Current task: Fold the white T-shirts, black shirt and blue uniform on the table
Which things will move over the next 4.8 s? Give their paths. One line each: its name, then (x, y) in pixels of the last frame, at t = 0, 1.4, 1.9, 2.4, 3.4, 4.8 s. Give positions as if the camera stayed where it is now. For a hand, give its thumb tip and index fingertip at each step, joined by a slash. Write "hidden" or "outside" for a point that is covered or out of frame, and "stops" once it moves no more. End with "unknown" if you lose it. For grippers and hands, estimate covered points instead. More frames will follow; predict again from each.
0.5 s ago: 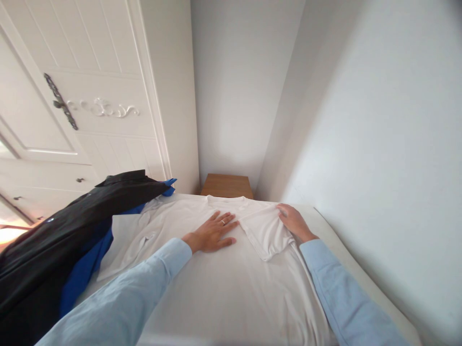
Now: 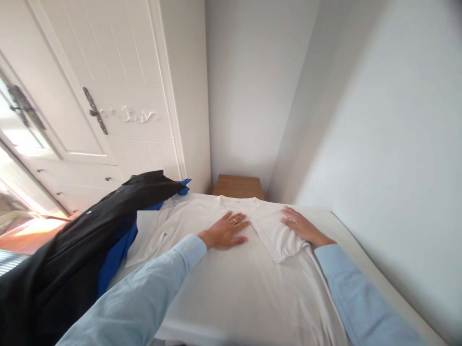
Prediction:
white T-shirt: (245, 277) (241, 273) (242, 273) (242, 273) (229, 271) (221, 273)
left hand: (247, 240)/(249, 223) (157, 195)/(157, 188) (183, 181)/(186, 174) (202, 213)/(201, 209) (174, 237)/(181, 229) (178, 234)/(181, 239)
right hand: (281, 219)/(279, 212) (290, 217)/(287, 214) unknown

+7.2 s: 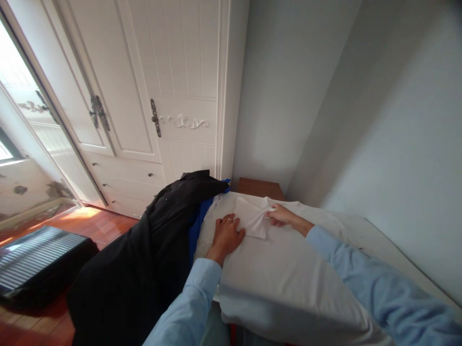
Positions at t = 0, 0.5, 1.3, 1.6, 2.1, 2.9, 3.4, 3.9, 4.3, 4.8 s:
right hand: (264, 214)/(266, 207) (271, 210)/(271, 205) (264, 223)/(268, 217) (270, 227)/(271, 219) (274, 214)/(273, 206) (274, 214)/(270, 216) (272, 225)/(260, 224) (260, 235)/(258, 238) (258, 230)/(255, 229) (266, 219)/(262, 214)

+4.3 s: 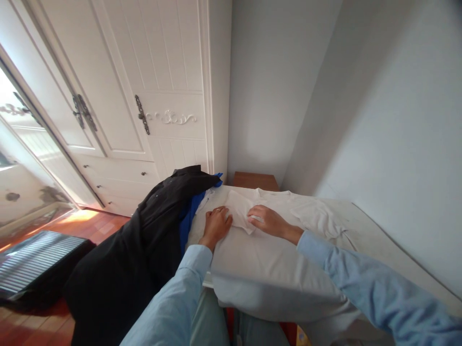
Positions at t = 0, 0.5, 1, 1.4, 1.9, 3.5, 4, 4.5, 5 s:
left hand: (230, 215)/(230, 211) (229, 217)/(230, 214) (241, 226)/(231, 211) (237, 221)/(231, 212) (232, 217)/(230, 209) (260, 205)/(255, 197) stops
right hand: (248, 220)/(245, 219) (257, 210)/(254, 205) (254, 206)/(252, 201) (248, 249)/(238, 232) (281, 300)/(265, 276) (404, 304)/(390, 302) unknown

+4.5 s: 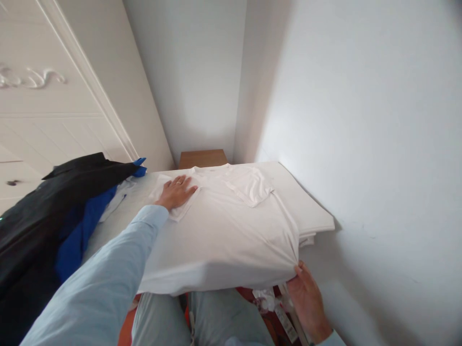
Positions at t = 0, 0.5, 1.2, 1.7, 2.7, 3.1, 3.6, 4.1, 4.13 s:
right hand: (292, 266)/(287, 266) (306, 272)/(303, 273) (314, 258)/(308, 260) (297, 235)/(295, 240) (240, 178)/(240, 173) stops

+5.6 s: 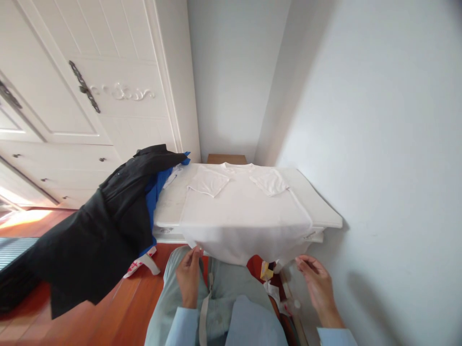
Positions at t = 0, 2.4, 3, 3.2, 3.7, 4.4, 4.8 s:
white T-shirt: (242, 211) (245, 215) (245, 220) (245, 224) (245, 226) (246, 228) (247, 224)
left hand: (198, 249)/(200, 248) (195, 257)/(193, 258) unknown
right hand: (298, 260)/(300, 257) (302, 274)/(303, 271) (299, 285)/(297, 278) (304, 287)/(301, 282) (313, 283)/(308, 272) (346, 273)/(338, 269) (338, 279)/(328, 258)

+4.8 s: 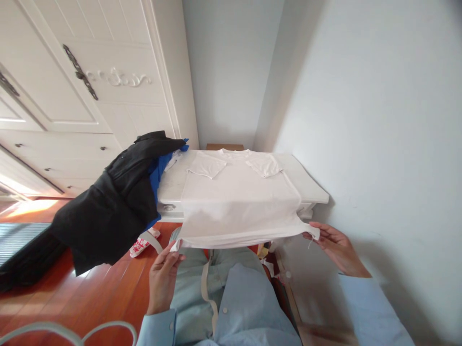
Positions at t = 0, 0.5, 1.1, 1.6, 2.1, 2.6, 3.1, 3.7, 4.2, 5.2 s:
white T-shirt: (241, 199) (240, 201) (244, 181) (246, 164) (243, 162) (238, 173) (239, 172) (240, 170) (237, 170) (237, 172)
left hand: (177, 252)/(175, 245) (159, 233)/(161, 238) (164, 145)/(162, 147) (174, 118)/(170, 122) (198, 108)/(195, 116) (202, 146)/(197, 148) (201, 155)/(194, 154) (195, 171)/(190, 170) (191, 175)/(186, 175) (208, 172)/(205, 164)
right hand: (317, 238)/(311, 224) (336, 216)/(335, 210) (333, 153)/(328, 154) (321, 131)/(318, 134) (295, 121)/(295, 126) (270, 152)/(272, 151) (274, 157)/(278, 154) (280, 170)/(285, 167) (282, 174)/(283, 171) (267, 164)/(268, 160)

